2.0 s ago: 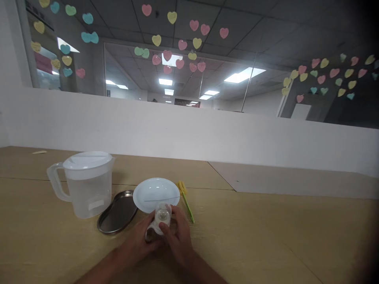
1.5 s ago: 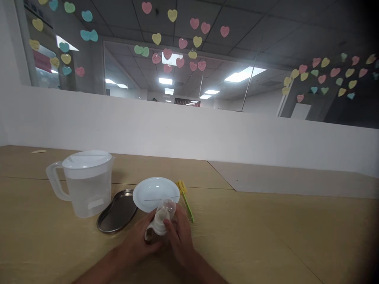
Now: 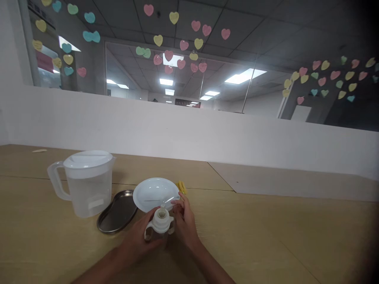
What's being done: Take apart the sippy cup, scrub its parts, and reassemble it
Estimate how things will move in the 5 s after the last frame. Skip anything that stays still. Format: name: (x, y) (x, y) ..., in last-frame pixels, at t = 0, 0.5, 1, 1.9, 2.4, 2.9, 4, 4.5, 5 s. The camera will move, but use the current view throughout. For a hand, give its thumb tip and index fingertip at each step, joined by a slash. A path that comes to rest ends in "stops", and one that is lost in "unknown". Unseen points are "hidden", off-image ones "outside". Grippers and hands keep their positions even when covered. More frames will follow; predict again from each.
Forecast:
clear dome cap: (172, 204) (166, 203) (161, 201) (152, 196) stops
white screw collar ring: (162, 220) (162, 220) (162, 220) (162, 220) (162, 219) (162, 221) (187, 195) (179, 200) (172, 206)
clear nipple with weighted straw: (162, 214) (162, 214) (162, 214) (162, 214) (162, 213) (163, 218) (188, 196) (181, 201) (173, 205)
left hand: (159, 238)/(160, 209) (159, 238)/(159, 209) (160, 239)/(160, 209) (161, 240)/(157, 204) (161, 237)/(155, 201) (160, 236)/(156, 202) (161, 239)/(158, 203) stops
right hand: (177, 204)/(178, 193) (173, 205)/(169, 198) (174, 205)/(168, 198) (170, 215)/(170, 197) (162, 226)/(167, 200) (158, 235)/(159, 210) (183, 198)/(186, 186) unknown

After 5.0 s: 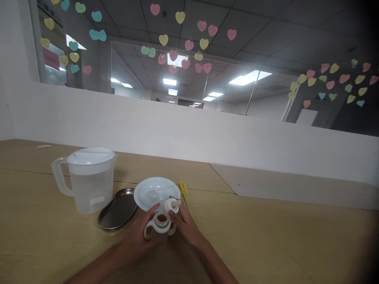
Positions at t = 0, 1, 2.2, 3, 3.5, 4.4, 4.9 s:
white screw collar ring: (172, 206) (173, 205) (174, 202) (183, 202) (178, 202) (167, 203) (165, 203)
clear nipple with weighted straw: (174, 205) (177, 202) (178, 203) (164, 195) stops
left hand: (162, 239)/(160, 203) (156, 235)/(159, 205) (155, 232)/(159, 208) (156, 232)/(161, 210) (156, 232)/(161, 210) (116, 189)/(118, 188) unknown
right hand: (171, 210)/(169, 201) (176, 205)/(170, 207) (173, 207)/(177, 203) (178, 204)/(180, 190) (176, 204)/(179, 198) (170, 208)/(167, 199) (170, 207)/(166, 197)

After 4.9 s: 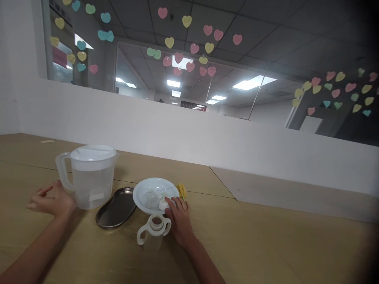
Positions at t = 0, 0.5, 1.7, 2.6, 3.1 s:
clear pitcher with white lid: (94, 177) (95, 177) (125, 184) (120, 179) (126, 195)
right hand: (168, 208)/(164, 198) (167, 208)/(164, 199) (177, 203)/(174, 199) (179, 202)/(175, 199) (187, 200)/(180, 198)

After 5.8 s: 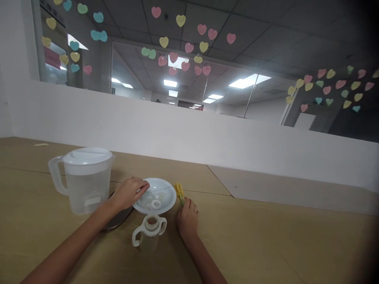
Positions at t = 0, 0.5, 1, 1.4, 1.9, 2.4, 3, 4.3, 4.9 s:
clear nipple with weighted straw: (159, 196) (159, 196) (159, 196) (154, 199) (160, 186) (159, 170) (161, 173) stops
yellow sponge brush with green handle: (180, 194) (181, 195) (183, 192) (185, 190) (187, 180) (177, 181) (174, 183) (170, 186) (170, 185)
left hand: (148, 186)/(148, 190) (155, 194)/(154, 195) (147, 207)/(148, 208) (150, 199)/(154, 205) (159, 184)/(164, 181) (163, 174)/(161, 179) (160, 172)/(160, 175) (161, 176)/(161, 177) (156, 170)/(155, 180)
right hand: (185, 209)/(184, 199) (185, 216)/(183, 201) (187, 212)/(189, 199) (187, 211)/(188, 198) (189, 204)/(191, 193) (182, 204)/(177, 202) (178, 206)/(174, 204) (175, 208)/(171, 206) (175, 209)/(171, 206)

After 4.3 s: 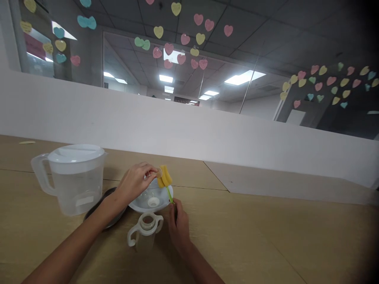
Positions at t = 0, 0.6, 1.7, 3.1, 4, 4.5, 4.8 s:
clear nipple with weighted straw: (156, 174) (155, 172) (157, 171) (154, 165) (127, 169) (115, 192) (112, 197)
yellow sponge brush with green handle: (166, 183) (166, 183) (172, 178) (157, 187) (156, 186) stops
left hand: (156, 173)/(157, 174) (152, 167)/(150, 177) (153, 171)/(152, 173) (152, 166)/(143, 171) (123, 171)/(125, 164) (111, 192)/(119, 183) unknown

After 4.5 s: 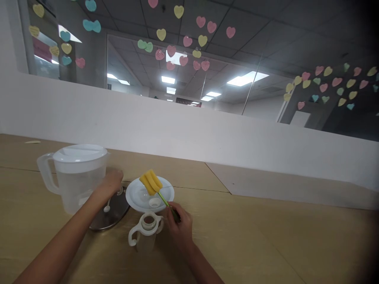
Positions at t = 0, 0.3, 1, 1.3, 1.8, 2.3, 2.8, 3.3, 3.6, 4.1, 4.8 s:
clear dome cap: (144, 194) (144, 194) (145, 194) (146, 189) (153, 170) (154, 171) (158, 181) (159, 181) (157, 181) (149, 181) (121, 177)
clear nipple with weighted straw: (117, 192) (114, 197) (104, 213) stops
yellow sponge brush with green handle: (155, 188) (155, 187) (157, 186) (161, 185) (160, 187) (161, 188) (162, 191) (162, 192) (162, 191) (160, 192) (161, 187)

